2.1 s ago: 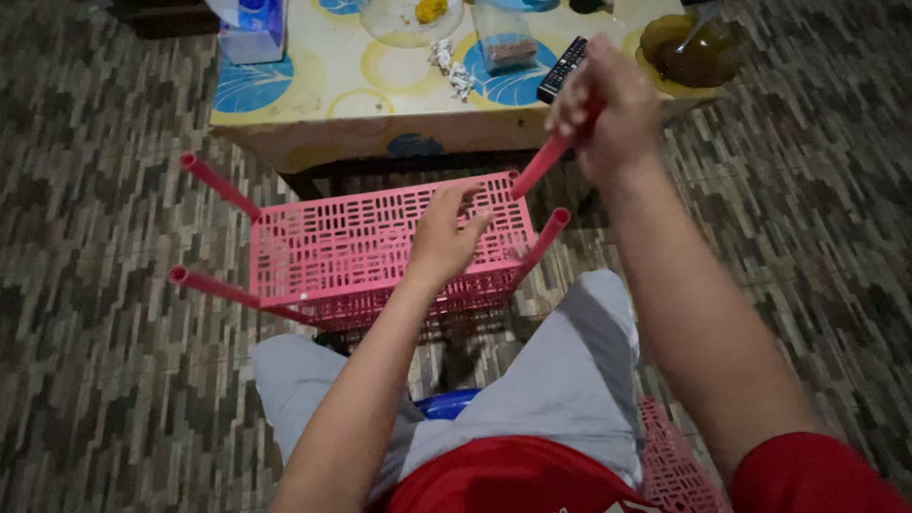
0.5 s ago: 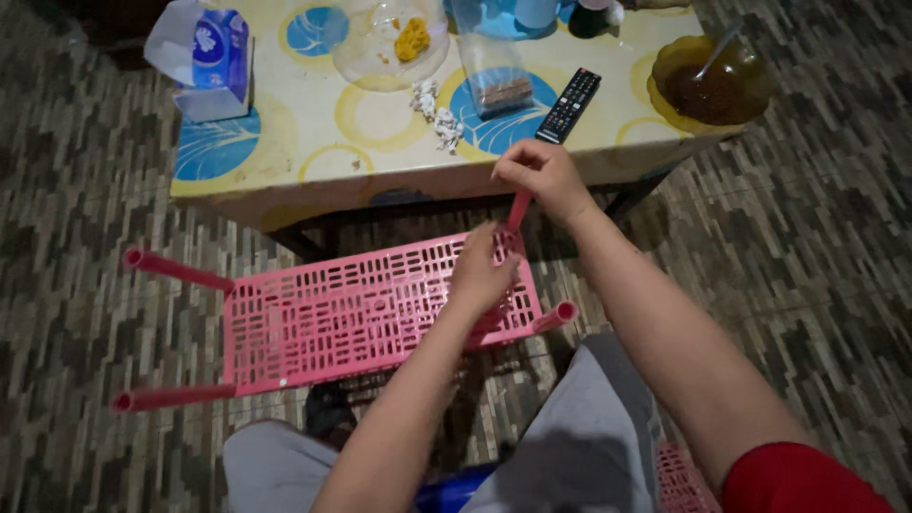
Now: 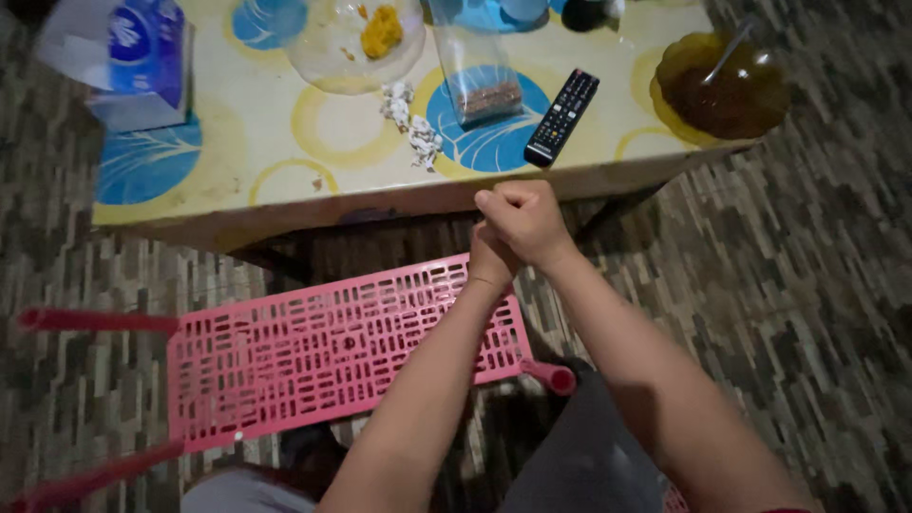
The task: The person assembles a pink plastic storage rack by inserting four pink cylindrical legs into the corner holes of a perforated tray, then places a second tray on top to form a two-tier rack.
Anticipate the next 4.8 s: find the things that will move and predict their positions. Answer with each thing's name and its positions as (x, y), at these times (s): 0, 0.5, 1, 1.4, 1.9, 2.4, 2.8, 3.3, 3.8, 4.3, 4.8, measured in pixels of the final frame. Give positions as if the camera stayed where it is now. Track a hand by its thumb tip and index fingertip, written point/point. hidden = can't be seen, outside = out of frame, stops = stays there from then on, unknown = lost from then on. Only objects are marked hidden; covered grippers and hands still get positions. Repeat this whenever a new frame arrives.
pink cylindrical leg: hidden hidden hidden hidden (490, 257) (594, 249) stops
pink plastic rack with legs: (349, 343) (349, 343) (349, 343) (349, 343) (349, 343) (349, 343) (369, 358) (389, 365) (399, 368) (412, 343) (412, 343)
left hand: (527, 228)/(523, 218) (533, 231)/(533, 220) (533, 232)/(531, 220) (532, 238)/(531, 232) (508, 268)/(496, 236) (255, 432)/(247, 422) (199, 408)/(191, 405) (210, 422)/(206, 420) (229, 404)/(223, 406) (268, 380)/(237, 365) (278, 370)/(266, 359)
right hand: (481, 197)/(507, 224) (485, 183)/(496, 216) (484, 203)/(501, 231) (484, 192)/(495, 224) (477, 200)/(479, 219) (626, 286)/(585, 252) (546, 371)/(556, 335) (589, 361)/(593, 346) (544, 452)/(567, 437) (132, 484)/(164, 458) (125, 454)/(165, 453)

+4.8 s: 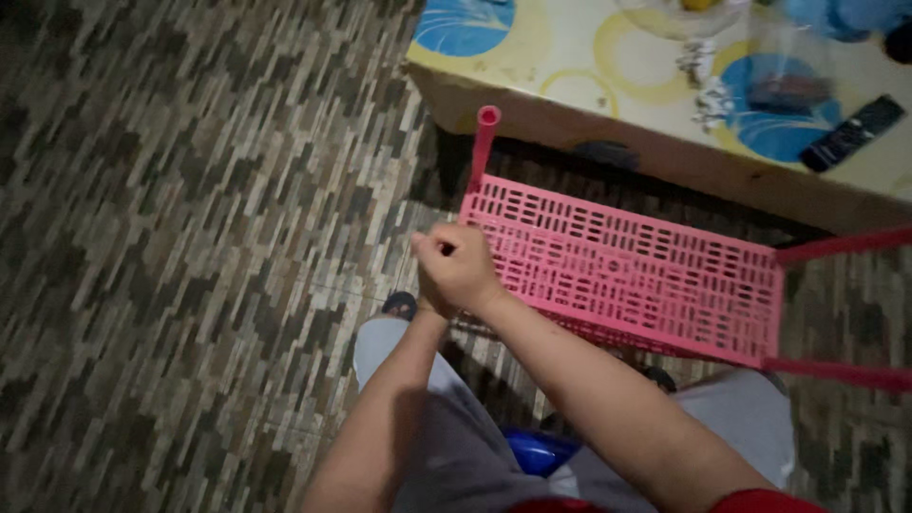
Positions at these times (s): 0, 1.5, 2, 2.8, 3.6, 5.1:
pink perforated tray: outside outside outside outside (695, 223) (634, 128)
left hand: (455, 252)/(447, 240) (538, 338)/(531, 318) (548, 347)/(543, 330) (615, 371)/(619, 356) (479, 377)/(501, 287) (488, 243)/(479, 202)
right hand: (414, 237)/(430, 254) outside outside outside outside outside

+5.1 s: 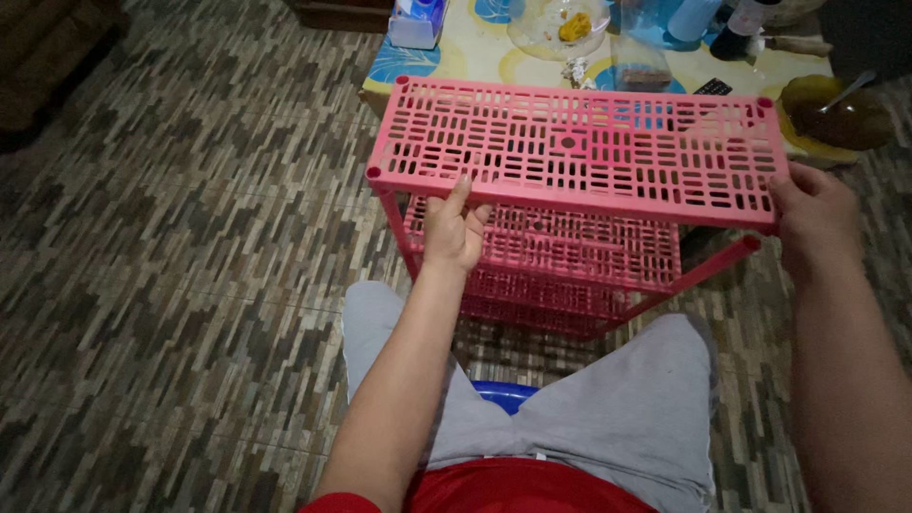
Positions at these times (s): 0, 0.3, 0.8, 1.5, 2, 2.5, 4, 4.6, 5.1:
pink perforated tray: (569, 143) (568, 148) (568, 149) (569, 150) (570, 152) (564, 155) (565, 146) (490, 311) (436, 319)
left hand: (464, 180)/(457, 160) (463, 181)/(458, 160) (465, 181)/(460, 163) (432, 191)/(439, 194) (361, 179)/(387, 175) (347, 185)/(381, 174) (354, 41)/(372, 58) (165, 185)/(232, 222) (212, 246)/(276, 268)
right hand: (781, 178)/(784, 172) (776, 183)/(776, 174) (770, 189)/(769, 180) (769, 191)/(771, 183) (769, 195)/(773, 188) (757, 196)/(761, 187) (773, 204)/(771, 172) (701, 339)/(697, 320) (371, 302)/(363, 288)

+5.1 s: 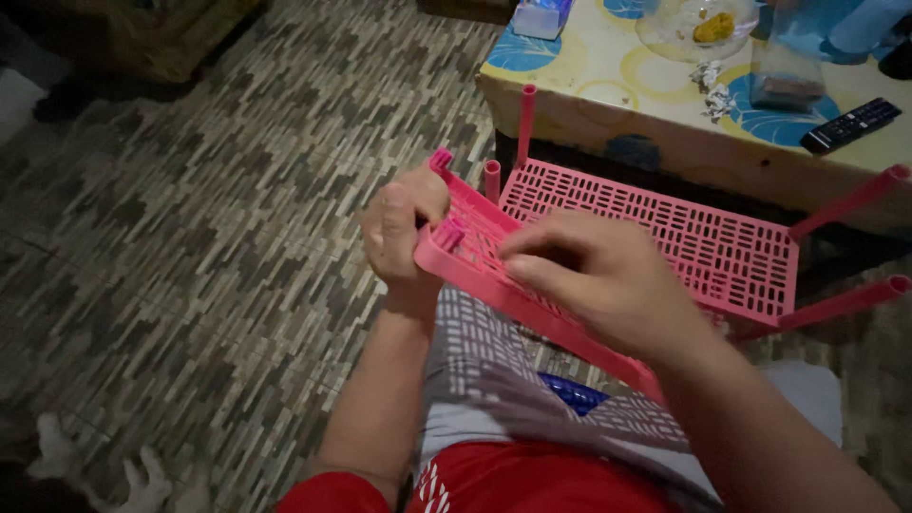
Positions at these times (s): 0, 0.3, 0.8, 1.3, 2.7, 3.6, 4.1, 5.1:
pink perforated tray: (549, 296) (532, 310) (555, 293) (618, 303) (598, 319) (611, 317) (637, 311) (692, 291)
left hand: (389, 195)/(430, 223) (389, 199)/(430, 235) (391, 202)/(429, 239) (399, 216)/(429, 248) (410, 255)/(432, 273) (403, 248)/(430, 271) (399, 237)/(430, 263) (352, 93)/(389, 92)
right hand: (519, 270)/(508, 255) (454, 266)/(450, 271) (577, 252)/(577, 260) (911, 413)/outside (689, 350)/(697, 353) (728, 326)/(721, 329) outside (901, 438)/outside

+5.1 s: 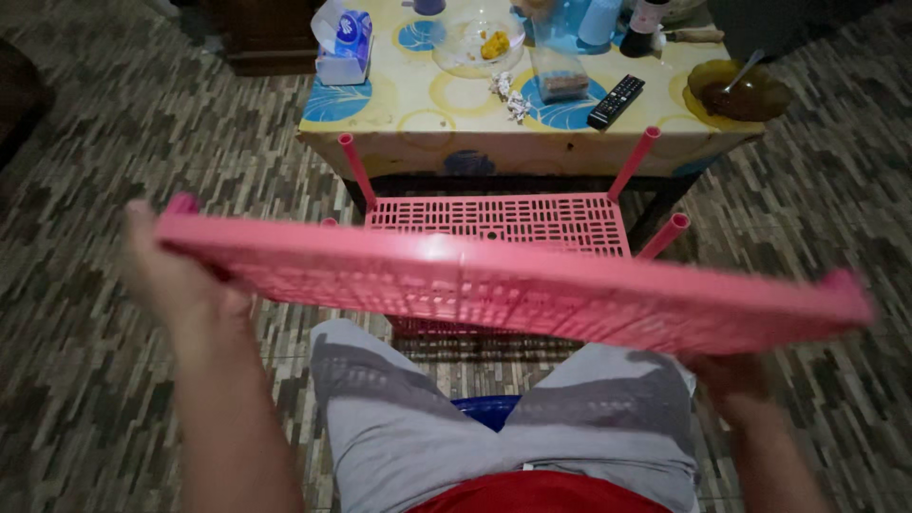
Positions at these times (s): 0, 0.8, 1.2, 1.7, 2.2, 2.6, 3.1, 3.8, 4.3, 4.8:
pink perforated tray: (513, 288) (509, 132) (493, 147) (489, 147) (491, 154) stops
left hand: (125, 213)/(175, 199) (318, 163)/(326, 154) (316, 186)/(323, 175) (311, 188)/(318, 178) (312, 187)/(320, 177) (309, 187)/(336, 185) (305, 188)/(325, 193) (303, 192)/(323, 194) (305, 191)/(325, 195) (291, 200)/(314, 190)
right hand: (697, 341)/(711, 296) (711, 141)/(701, 149) (675, 147)/(668, 154) (670, 141)/(669, 150) (670, 156)/(668, 160) (674, 157)/(674, 164) (668, 159)/(670, 166) (668, 169)/(665, 177) (670, 168)/(666, 176) (635, 143)/(642, 141)

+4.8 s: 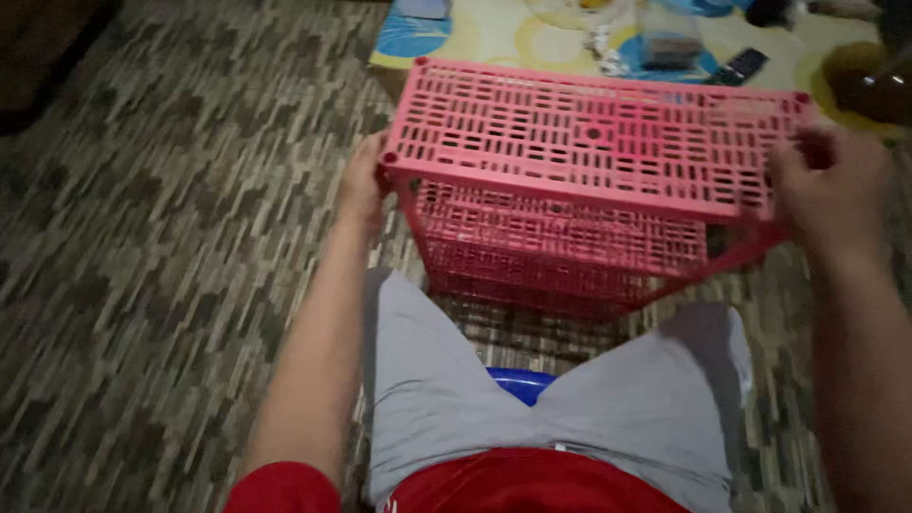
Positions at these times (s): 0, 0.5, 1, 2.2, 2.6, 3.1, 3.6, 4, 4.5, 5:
pink perforated tray: (593, 134) (579, 129) (577, 114) (582, 121) (587, 121) (577, 120) (595, 126) (592, 134) stops
pink plastic rack with legs: (559, 228) (559, 228) (559, 228) (559, 228) (559, 228) (559, 228) (517, 223) (531, 232) stops
left hand: (369, 142)/(392, 136) (408, 162)/(389, 129) (412, 152)/(382, 145) (420, 177)/(398, 178) (409, 172)/(396, 164) (399, 170)/(393, 156) (410, 181)/(406, 160) (368, 105)/(379, 97) (403, 88)/(395, 72) (704, 242)/(701, 240)
right hand: (778, 153)/(785, 152) (392, 58)/(405, 107) (327, 54)/(339, 81) (327, 58)/(333, 86) (320, 51)/(326, 75) (347, 32)/(359, 59) (528, 125)/(529, 115) (561, 72)/(569, 68) (729, 70)/(734, 67) (795, 260)/(803, 233)

